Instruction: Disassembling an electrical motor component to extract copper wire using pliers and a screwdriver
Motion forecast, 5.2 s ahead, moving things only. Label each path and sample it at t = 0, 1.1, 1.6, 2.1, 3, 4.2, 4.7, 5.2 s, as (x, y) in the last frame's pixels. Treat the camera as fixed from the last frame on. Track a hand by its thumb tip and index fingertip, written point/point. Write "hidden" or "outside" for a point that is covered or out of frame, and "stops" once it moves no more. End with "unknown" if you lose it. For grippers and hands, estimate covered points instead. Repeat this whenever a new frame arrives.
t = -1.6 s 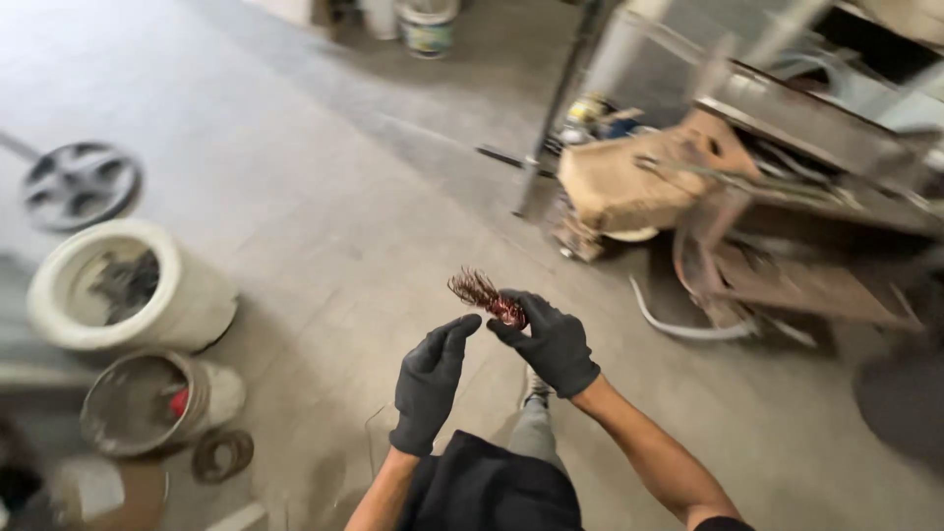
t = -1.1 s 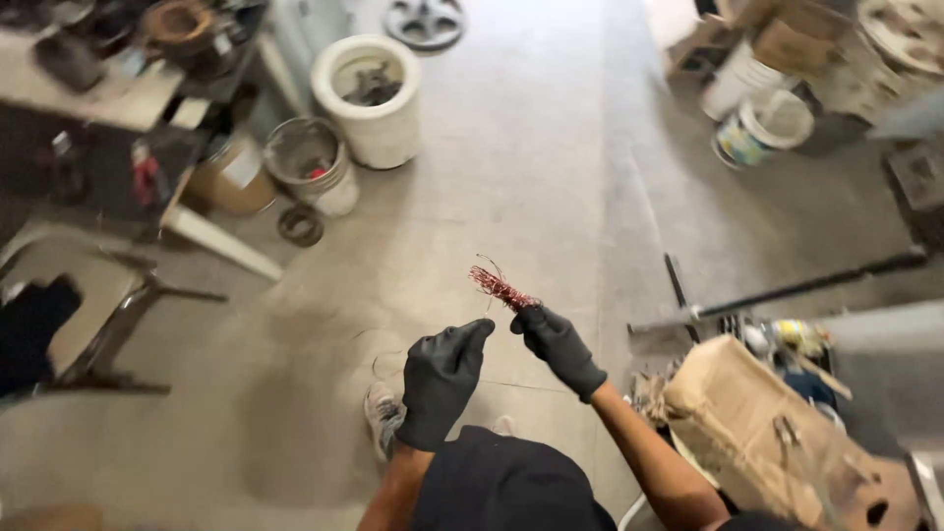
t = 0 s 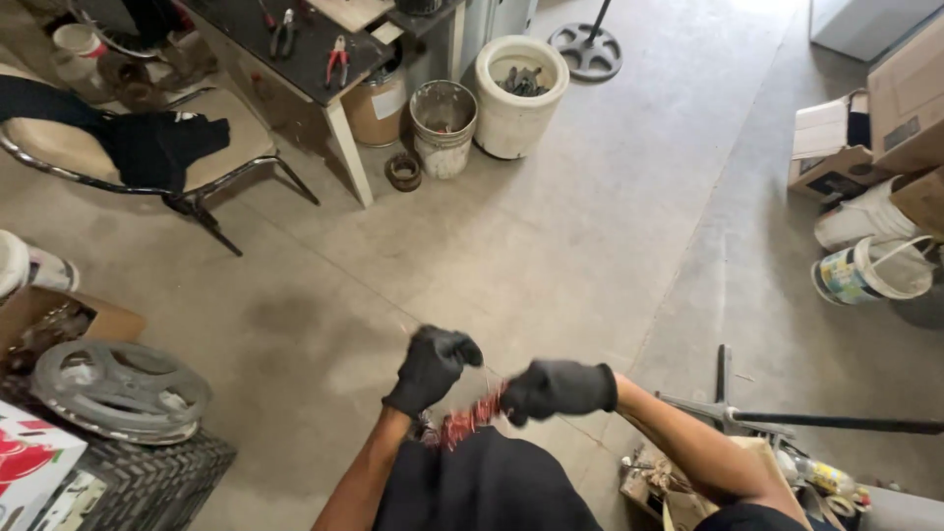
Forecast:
bundle of copper wire: (469, 419) (464, 309) (450, 408) (425, 270) (385, 289) (342, 252) (306, 190) (275, 72)
left hand: (466, 348)/(481, 357) (418, 358)/(456, 352) (410, 352)/(431, 348) (424, 360)/(443, 368) (324, 314)/(345, 338) (278, 214)/(283, 231) (276, 131)/(285, 143) (263, 90)/(275, 106)
right hand: (512, 404)/(513, 421) (502, 301)/(502, 310) (494, 384)/(501, 385) (460, 266)/(465, 286) (409, 298)/(413, 308) (362, 231)/(362, 237) (332, 137)/(348, 154) (304, 71)/(315, 88)

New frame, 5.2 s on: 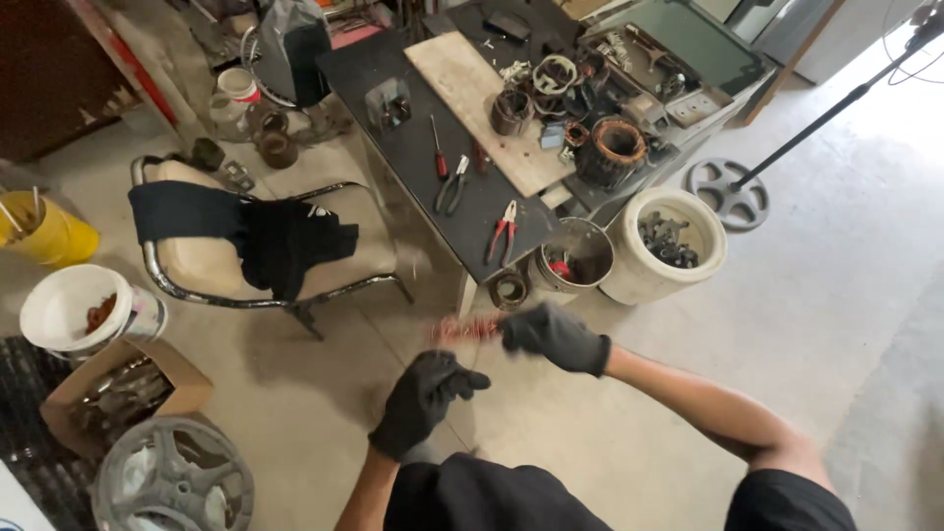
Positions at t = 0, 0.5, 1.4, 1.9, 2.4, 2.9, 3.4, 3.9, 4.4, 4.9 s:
bundle of copper wire: (470, 329) (411, 258) (392, 133) (424, 64) (401, 199) (405, 103) (398, 92) (420, 116) (451, 95) (443, 79)
left hand: (460, 374)/(465, 387) (395, 236)/(390, 248) (388, 109)/(384, 121) (425, 111)/(433, 111) (415, 109)/(420, 99) (408, 133)/(417, 125) (399, 130)/(405, 131) (424, 150)/(434, 150) (386, 66)/(371, 60) (384, 88)/(376, 90)
right hand: (508, 341)/(514, 360) (447, 272)/(459, 292) (445, 144)/(452, 160) (468, 99)/(466, 108) (455, 207)/(452, 189) (424, 157)/(430, 156) (414, 137)/(414, 152) (403, 142)/(416, 141) (438, 115)/(452, 124) (433, 109)/(440, 120)

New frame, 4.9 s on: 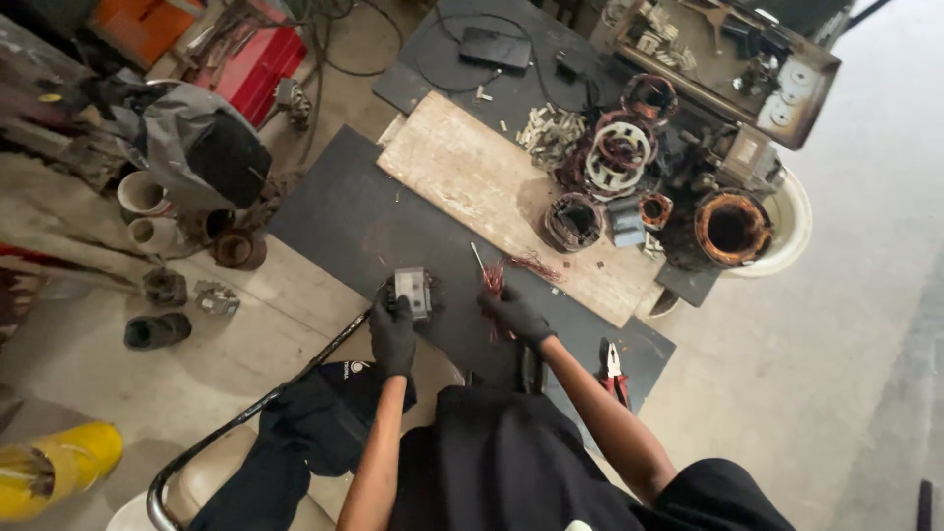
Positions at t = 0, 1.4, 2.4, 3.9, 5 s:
bundle of copper wire: (493, 285) (473, 296) (534, 308) stops
left hand: (403, 292)/(386, 285) (391, 308)/(390, 306) (398, 328)/(395, 317) (397, 319)/(394, 308) (403, 313)/(407, 298)
right hand: (476, 293)/(482, 286) (467, 295)/(469, 288) (437, 326)/(447, 304) (440, 285)/(434, 276) (457, 303)/(452, 295)

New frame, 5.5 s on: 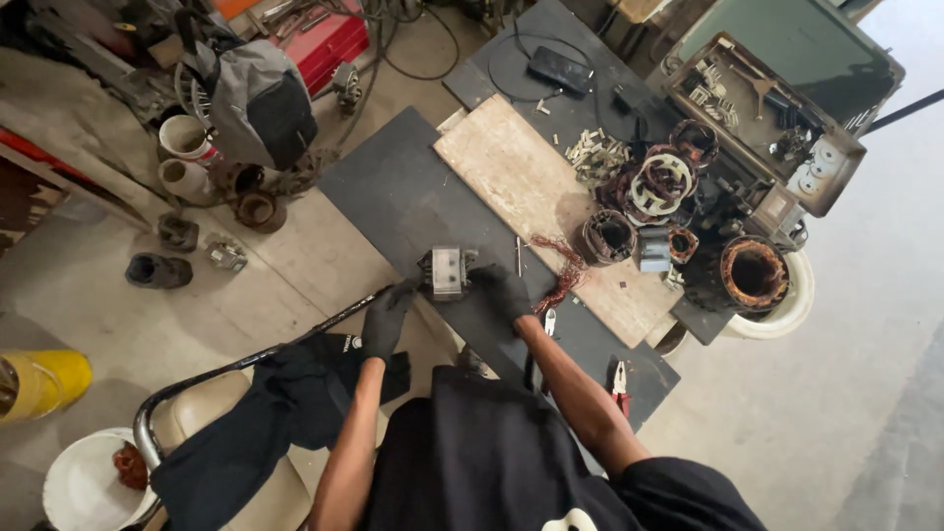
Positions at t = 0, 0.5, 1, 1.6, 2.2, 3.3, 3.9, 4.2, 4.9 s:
left hand: (411, 292)/(411, 280) (409, 289)/(412, 286) (412, 286)/(418, 281) (419, 289)/(420, 283) (415, 285)/(414, 280) (425, 286)/(431, 275) (418, 289)/(420, 279) stops
right hand: (476, 275)/(475, 272) (459, 274)/(460, 264) (462, 292)/(467, 276) (478, 280)/(480, 273) (470, 273)/(472, 268) (473, 295)/(478, 272) (473, 265)/(472, 265) (457, 265)/(458, 260) (473, 285)/(477, 271)

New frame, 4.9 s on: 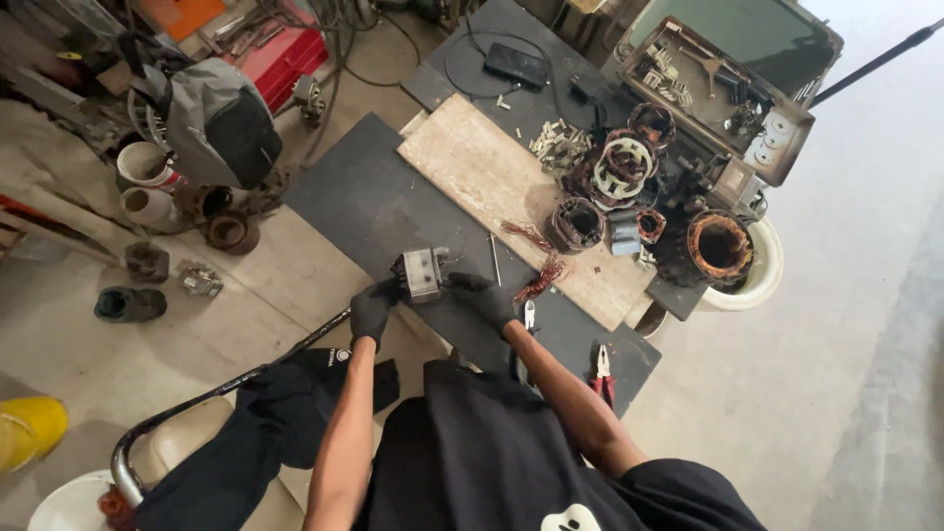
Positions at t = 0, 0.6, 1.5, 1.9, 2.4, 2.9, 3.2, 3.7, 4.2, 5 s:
right hand: (448, 287)/(450, 273) (450, 288)/(447, 274) (446, 264)/(453, 260) (444, 285)/(447, 272) (447, 288)/(449, 278) (438, 263)/(442, 259) (436, 261)/(440, 256) (442, 273)/(446, 270) (445, 279)/(446, 269) (458, 293)/(453, 278)

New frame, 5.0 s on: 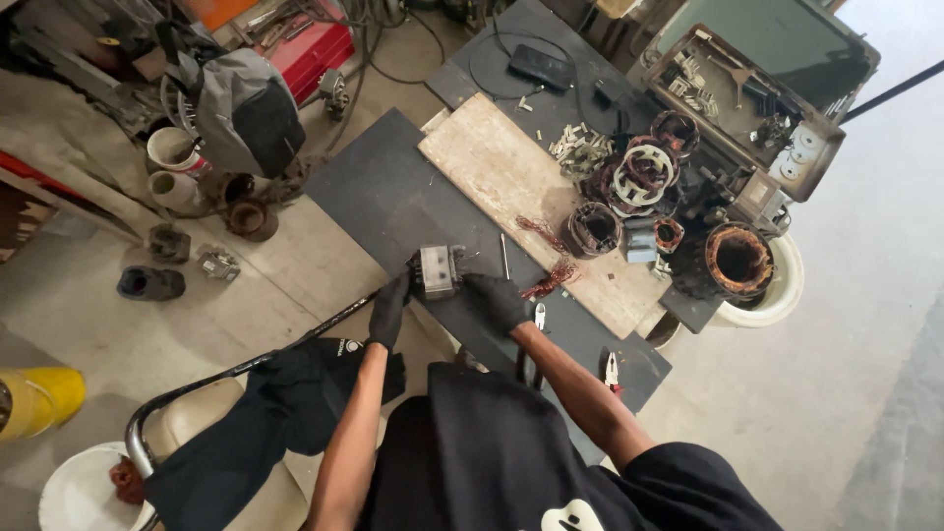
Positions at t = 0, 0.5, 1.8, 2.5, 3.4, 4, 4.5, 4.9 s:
right hand: (469, 292)/(465, 277) (446, 272)/(450, 266) (457, 287)/(461, 274) (465, 284)/(462, 268) (453, 270)/(454, 260) (450, 271)/(452, 264) (459, 275)/(464, 266) (451, 284)/(461, 272)

